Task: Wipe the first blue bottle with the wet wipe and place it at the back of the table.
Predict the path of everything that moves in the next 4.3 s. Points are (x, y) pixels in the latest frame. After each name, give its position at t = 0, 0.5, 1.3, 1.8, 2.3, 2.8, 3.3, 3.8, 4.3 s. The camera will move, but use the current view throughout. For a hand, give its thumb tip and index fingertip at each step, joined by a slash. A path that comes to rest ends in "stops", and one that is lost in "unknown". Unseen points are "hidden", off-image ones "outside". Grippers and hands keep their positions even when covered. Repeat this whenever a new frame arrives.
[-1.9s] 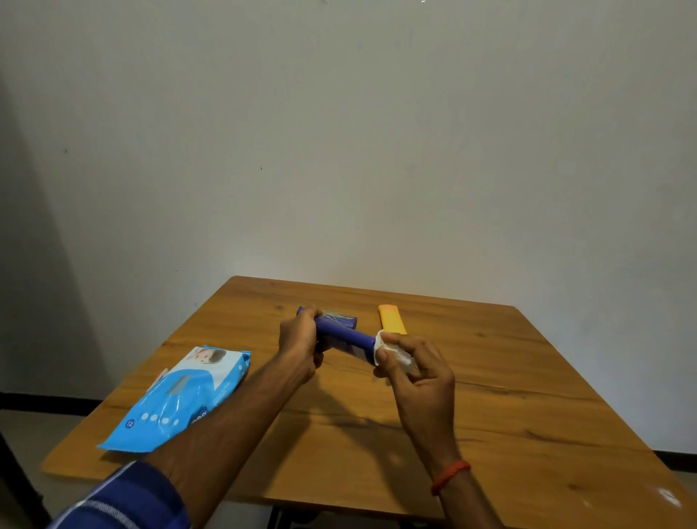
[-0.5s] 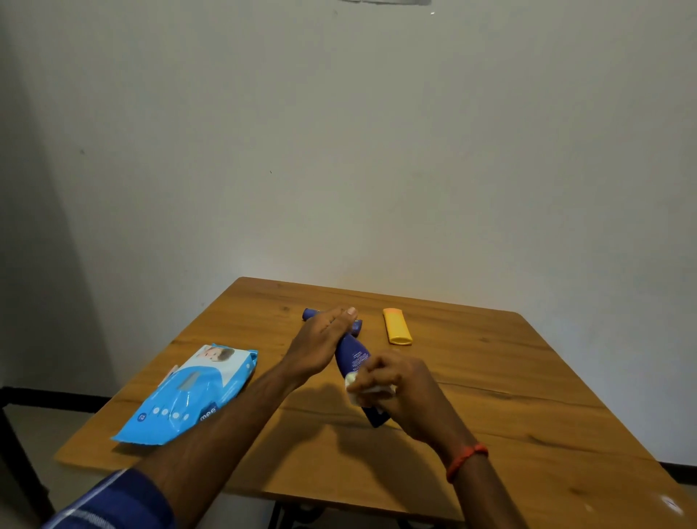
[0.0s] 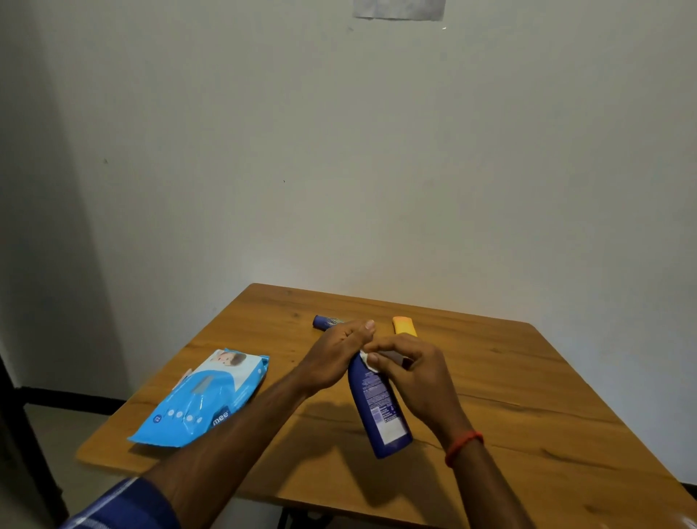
blue Nivea bottle with label: (374, 397) (352, 369) (357, 367) (359, 355) (355, 338) (340, 319) (333, 275) (336, 262) (333, 273)
crumpled white wet wipe: (370, 360) (377, 384) (378, 382) (389, 369) (390, 365) (372, 325) (359, 279) (352, 274) (349, 279)
left hand: (372, 324)/(370, 351) (336, 307)/(340, 329) (344, 322)/(338, 339) (341, 304)/(343, 332) (362, 346)/(356, 321) (344, 331)/(346, 309) (322, 293)/(319, 287) (312, 291)/(308, 297) (319, 293)/(318, 298)
right hand: (370, 356)/(366, 345) (375, 401)/(370, 387) (375, 410)/(369, 388) (375, 393)/(382, 363) (364, 369)/(383, 371) (341, 322)/(354, 307) (334, 278)/(339, 273) (338, 264)/(345, 261) (335, 280)/(341, 275)

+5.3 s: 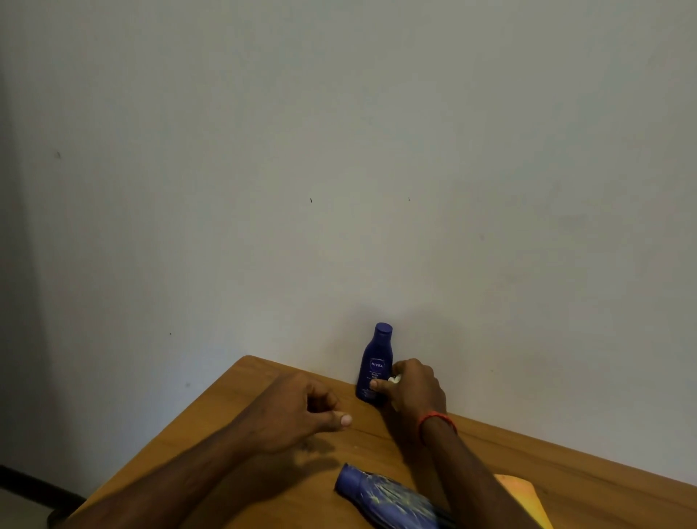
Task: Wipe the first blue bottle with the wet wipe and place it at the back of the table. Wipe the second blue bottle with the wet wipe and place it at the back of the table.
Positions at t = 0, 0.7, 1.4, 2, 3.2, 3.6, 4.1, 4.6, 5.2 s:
plain blue bottle: (394, 503) (394, 503) outside outside hidden hidden hidden hidden outside
crumpled white wet wipe: (394, 380) (444, 431) outside outside hidden hidden hidden hidden hidden
left hand: (351, 414)/(343, 418) (366, 451)/(363, 415) (344, 507)/(350, 482) outside unknown
right hand: (369, 381)/(390, 370) (441, 390)/(459, 393) (516, 477)/(497, 465) outside unknown

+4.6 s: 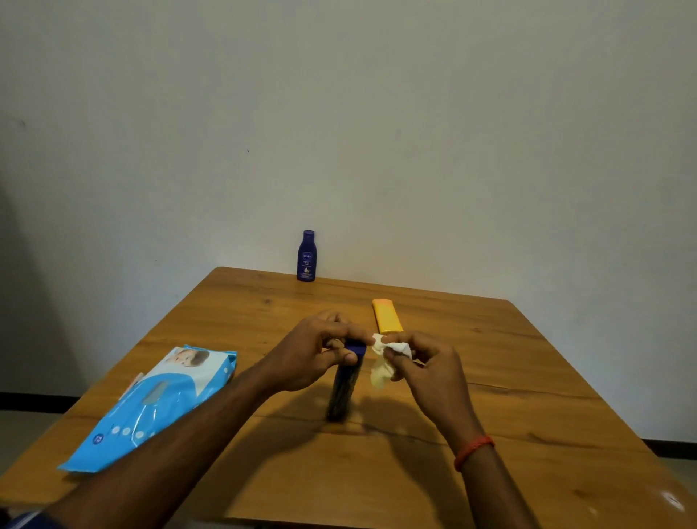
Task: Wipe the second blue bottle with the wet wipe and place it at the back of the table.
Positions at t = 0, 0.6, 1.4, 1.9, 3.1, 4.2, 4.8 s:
plain blue bottle: (345, 383) (333, 378) (333, 378) (307, 398) (338, 392) (351, 408) (330, 395)
crumpled white wet wipe: (387, 354) (345, 341) (340, 358) (326, 379) (338, 357) (343, 376) (335, 459)
left hand: (352, 355)/(374, 334) (322, 347)/(343, 321) (333, 339)/(345, 315) (320, 341)/(322, 330) (338, 328)/(327, 333) (354, 335)/(350, 348) (342, 333)/(335, 346)
right hand: (389, 349)/(383, 339) (350, 355)/(349, 332) (340, 371)/(338, 350) (329, 386)/(327, 370) (344, 367)/(337, 349) (351, 373)/(354, 362) (343, 465)/(338, 446)

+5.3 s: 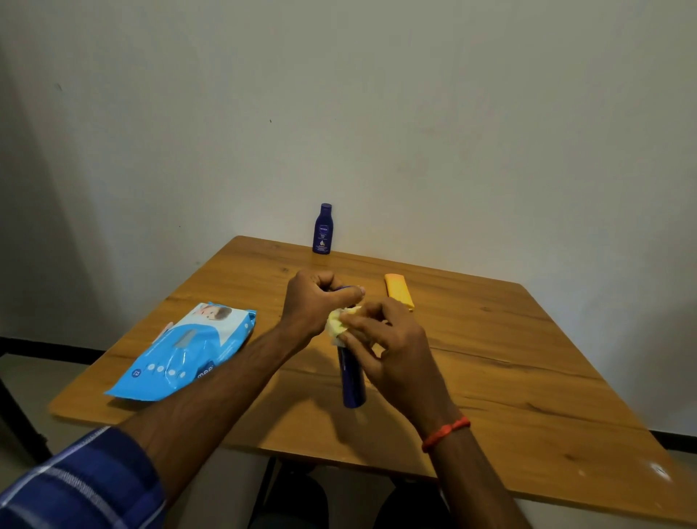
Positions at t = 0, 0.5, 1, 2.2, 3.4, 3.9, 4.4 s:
plain blue bottle: (348, 358) (332, 345) (347, 362) (348, 347) (359, 343) (369, 338) (366, 334)
crumpled white wet wipe: (340, 324) (340, 392) (338, 325) (351, 383) (401, 347) (414, 337) (411, 326)
left hand: (359, 290)/(343, 303) (339, 296)/(329, 312) (338, 286)/(336, 313) (346, 306)/(336, 325) (334, 308)/(335, 319) (343, 319)/(340, 319) (327, 330)/(334, 307)
right hand: (346, 337)/(344, 318) (350, 398)/(339, 380) (344, 345)/(339, 321) (364, 412)/(351, 390) (409, 358)/(408, 342) (415, 350)/(421, 339) (418, 346)/(423, 335)

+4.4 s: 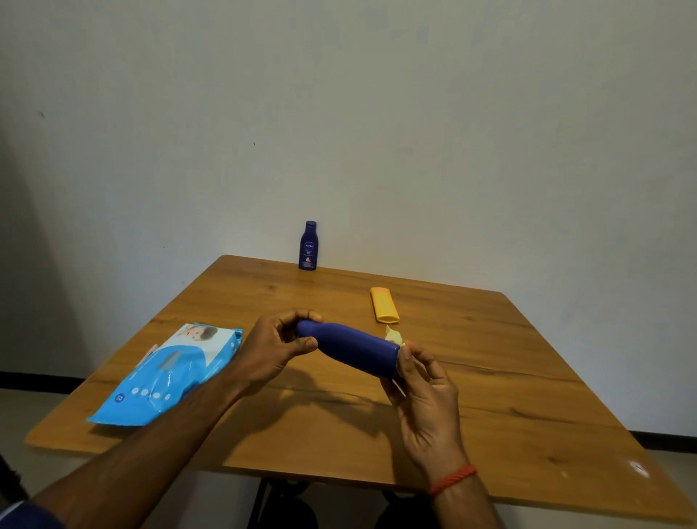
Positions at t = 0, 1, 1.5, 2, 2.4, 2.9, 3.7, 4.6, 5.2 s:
plain blue bottle: (351, 347) (353, 352) (340, 356) (335, 371) (352, 382) (336, 388) (335, 419) (319, 392) (331, 377)
crumpled white wet wipe: (393, 337) (396, 349) (392, 358) (359, 375) (350, 328) (354, 342) (380, 349) (335, 429) (363, 387)
left hand: (312, 345)/(318, 322) (318, 360)/(321, 331) (312, 348)/(313, 308) (324, 349)/(330, 308) (337, 364)/(349, 328) (351, 374)/(347, 343) (358, 389)/(346, 356) (328, 313)/(321, 344) (342, 308)/(322, 338)
right hand: (400, 357)/(405, 346) (404, 365)/(404, 351) (395, 381)/(395, 366) (360, 386)/(355, 369) (355, 346)/(353, 329) (358, 360)/(358, 342) (352, 346)/(338, 342) (346, 439)/(333, 427) (316, 393)/(333, 349)

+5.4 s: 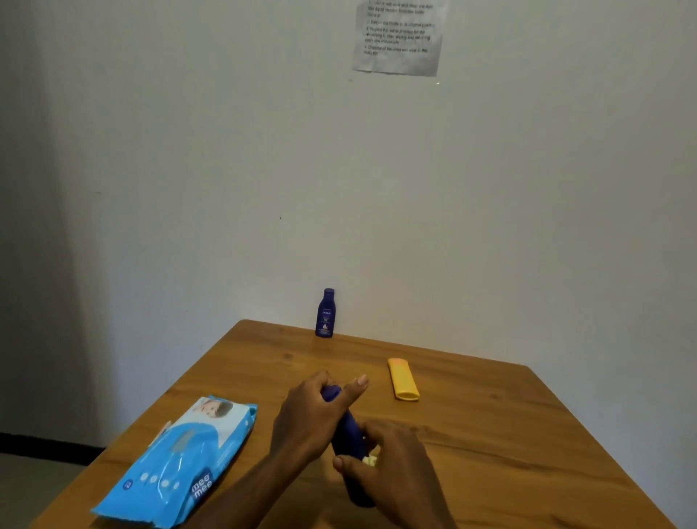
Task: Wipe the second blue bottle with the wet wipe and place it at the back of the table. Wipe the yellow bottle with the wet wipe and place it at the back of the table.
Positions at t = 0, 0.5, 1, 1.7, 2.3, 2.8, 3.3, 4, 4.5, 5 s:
plain blue bottle: (348, 442) (338, 391) (348, 336) (348, 319) stops
yellow bottle with orange cap: (403, 378) (403, 378) (403, 378) (403, 378) (403, 378) (403, 378) (403, 378) (408, 372) (402, 369) (386, 393)
crumpled white wet wipe: (370, 459) (362, 390) (367, 337) (361, 318) (359, 318) (363, 319) (423, 335) (429, 377) (430, 375) (419, 406)
left hand: (362, 377)/(337, 402) (342, 374)/(342, 364) (335, 350)/(331, 347) (337, 346)/(337, 343) (337, 351)/(336, 353) (337, 354)/(337, 355) (375, 360)/(370, 358) (402, 367)/(400, 371) (394, 353)/(396, 357) (388, 380)/(395, 373)
right hand: (327, 456)/(343, 423) (333, 393)/(341, 370) (347, 338)/(355, 325) (348, 318)/(355, 310) (346, 318)/(354, 310) (352, 325)/(359, 310) (405, 334)/(409, 337) (410, 372)/(420, 375) (407, 369)/(413, 369) (391, 399)/(394, 406)

